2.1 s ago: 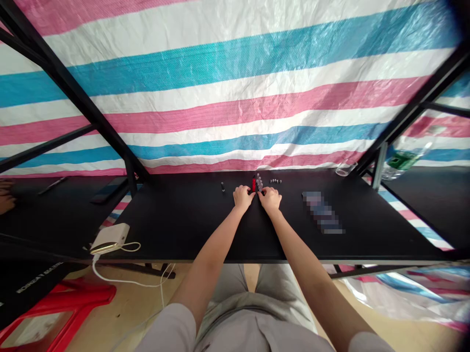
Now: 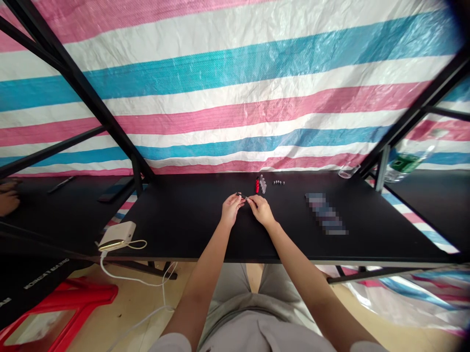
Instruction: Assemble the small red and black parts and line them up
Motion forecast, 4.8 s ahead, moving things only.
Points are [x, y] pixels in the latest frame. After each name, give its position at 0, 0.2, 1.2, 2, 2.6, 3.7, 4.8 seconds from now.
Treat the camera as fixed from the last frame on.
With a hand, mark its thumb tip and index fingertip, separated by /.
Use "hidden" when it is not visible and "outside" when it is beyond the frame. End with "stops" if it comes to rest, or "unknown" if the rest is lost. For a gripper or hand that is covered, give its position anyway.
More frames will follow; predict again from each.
small black sleeve part: [239, 195] [242, 196] [242, 197] [243, 199] [251, 199] hidden hidden
left hand: [242, 197]/[241, 194] [244, 198]/[243, 197] [241, 196]/[239, 197] [243, 197]/[240, 198] [253, 201]/[251, 201] [259, 198]/[262, 193] [259, 196]/[264, 187]
right hand: [249, 201]/[247, 201] [250, 201]/[247, 201] [249, 201]/[247, 200] [250, 202]/[249, 201] [266, 198]/[266, 198] [268, 199]/[268, 198] [263, 197]/[263, 199]

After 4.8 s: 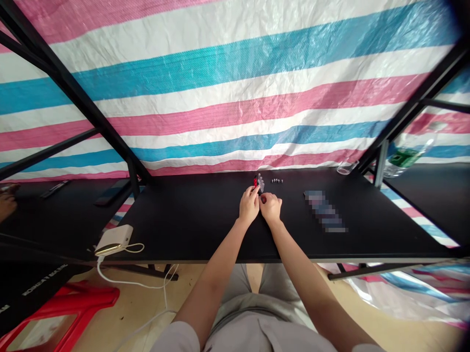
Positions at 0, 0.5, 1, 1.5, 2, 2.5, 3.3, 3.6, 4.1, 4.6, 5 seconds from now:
small black sleeve part: hidden hidden hidden hidden [251, 191] [231, 184] [227, 187] stops
small red sleeve part: [256, 184] [256, 184] [256, 184] [256, 184] [256, 184] [256, 184] [256, 184] [256, 184] [254, 186] [245, 191] [243, 191]
left hand: [257, 196]/[261, 186] [252, 196]/[255, 184] [253, 197]/[257, 184] [253, 197]/[256, 184] [254, 194]/[254, 191] [236, 187]/[236, 187] [229, 190]/[220, 180] [250, 195]/[254, 183] [251, 190]/[253, 190] [243, 194]/[241, 194] [240, 194]/[239, 193]

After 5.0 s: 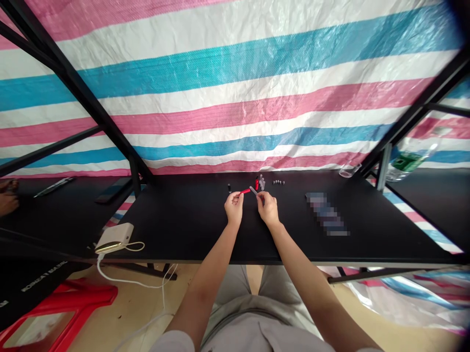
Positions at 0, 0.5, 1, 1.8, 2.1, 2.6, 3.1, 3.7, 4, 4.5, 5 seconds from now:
small red sleeve part: [245, 192] [244, 191] [246, 188] [234, 187] stops
small red sleeve part: [257, 186] [257, 186] [257, 186] [257, 186] [257, 186] [257, 186] [257, 186] [254, 187] [248, 193] [242, 191] [242, 192]
small gray rod insert: hidden hidden hidden hidden hidden hidden hidden hidden [261, 185] [255, 189] [250, 194]
left hand: [242, 195]/[241, 193] [241, 194]/[239, 193] [246, 200]/[243, 185] [225, 197]/[225, 191] [226, 196]/[226, 192] [230, 197]/[232, 191] [253, 198]/[255, 187] [251, 189]/[253, 188] [246, 195]/[245, 193] [240, 194]/[237, 193] [239, 194]/[237, 192]
right hand: [259, 198]/[257, 196] [256, 199]/[253, 196] [256, 199]/[253, 195] [235, 192]/[236, 192] [234, 192]/[235, 191] [248, 192]/[248, 195] [264, 197]/[263, 195] [257, 196]/[259, 189] [257, 196]/[259, 189] [260, 197]/[258, 196] [256, 199]/[253, 195]

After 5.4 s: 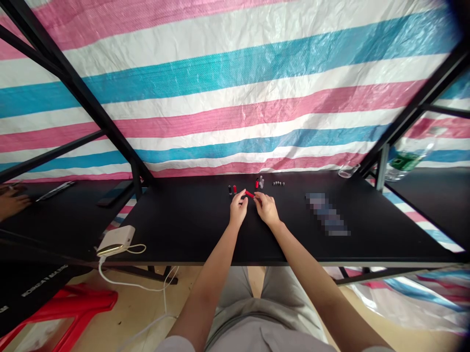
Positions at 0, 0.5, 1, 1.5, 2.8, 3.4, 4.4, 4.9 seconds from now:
small red sleeve part: [249, 194] [251, 196] [245, 190] [240, 188] stops
small red sleeve part: [257, 185] [257, 185] [257, 185] [257, 185] [257, 185] hidden [245, 192] [242, 191]
small gray rod insert: hidden hidden hidden hidden [261, 184] [261, 184] [258, 185] [250, 192]
left hand: [247, 199]/[246, 190] [248, 200]/[250, 193] [236, 198]/[236, 193] [234, 199]/[235, 195] [257, 200]/[257, 189] [257, 187]/[259, 186] [242, 195]/[241, 195] [239, 194]/[238, 195]
right hand: [256, 200]/[254, 194] [255, 200]/[252, 198] [246, 195]/[246, 194] [242, 192]/[242, 193] [265, 192]/[263, 191] [265, 195]/[263, 192] [258, 194]/[257, 193] [255, 197]/[252, 192]

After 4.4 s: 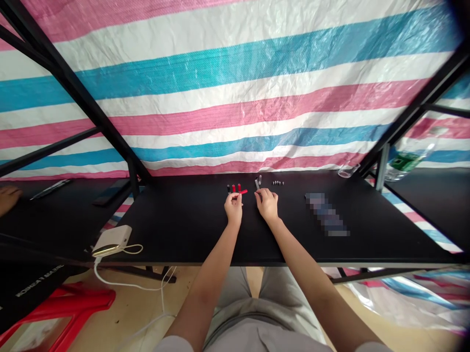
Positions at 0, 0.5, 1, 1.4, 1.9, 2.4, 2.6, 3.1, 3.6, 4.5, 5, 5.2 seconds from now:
small red sleeve part: [244, 192] [241, 191] [240, 189] [243, 188] [243, 189] [248, 192] [253, 194] [246, 188] stops
small black sleeve part: hidden [257, 181] [257, 181] [257, 181] [257, 181] [257, 181] [257, 181] [257, 181] [257, 181] [249, 195] stops
small gray rod insert: [257, 185] [249, 192] [248, 193] [250, 193] [249, 193] hidden hidden hidden hidden hidden hidden hidden
small gray rod insert: hidden [260, 180] [260, 180] [260, 180] [260, 180] [260, 180] [260, 180] [260, 180] [259, 180] [255, 192] [252, 199] [253, 196]
left hand: [241, 195]/[240, 195] [237, 194]/[236, 195] [239, 194]/[235, 189] [248, 198]/[240, 186] [246, 198]/[239, 188] [248, 198]/[247, 190] [249, 199]/[251, 191] [237, 195]/[238, 193] [239, 195]/[241, 194] [249, 200]/[252, 192] [248, 199]/[248, 198] [246, 197]/[245, 197]
right hand: [257, 194]/[256, 193] [254, 198]/[251, 192] [254, 198]/[250, 192] [255, 197]/[251, 191] [255, 197]/[251, 191] [252, 199]/[249, 192] [253, 196]/[252, 194] [245, 193]/[247, 192] [257, 189]/[259, 187] [251, 197]/[252, 197] [252, 201]/[251, 202] [257, 199]/[255, 195]

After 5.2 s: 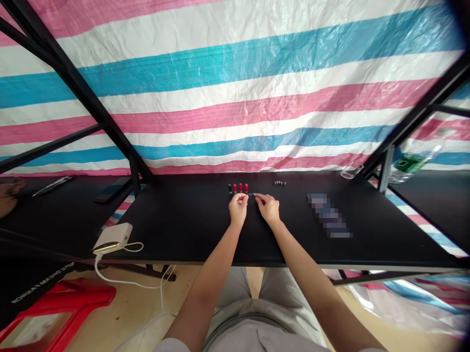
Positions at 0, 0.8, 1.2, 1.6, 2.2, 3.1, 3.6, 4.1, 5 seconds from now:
small black sleeve part: [248, 197] [248, 195] [255, 195] [255, 188] [255, 187] [255, 187] [255, 187] [259, 184] [245, 196]
left hand: [248, 196]/[247, 197] [251, 198]/[251, 193] [253, 203]/[255, 190] [241, 196]/[240, 191] stops
right hand: [258, 198]/[256, 195] [260, 199]/[258, 195] [258, 198]/[259, 198] [256, 193]/[256, 192] [256, 194]/[258, 192] [261, 196]/[258, 196] [253, 199]/[251, 194] [256, 195]/[255, 190] [249, 200]/[245, 195]

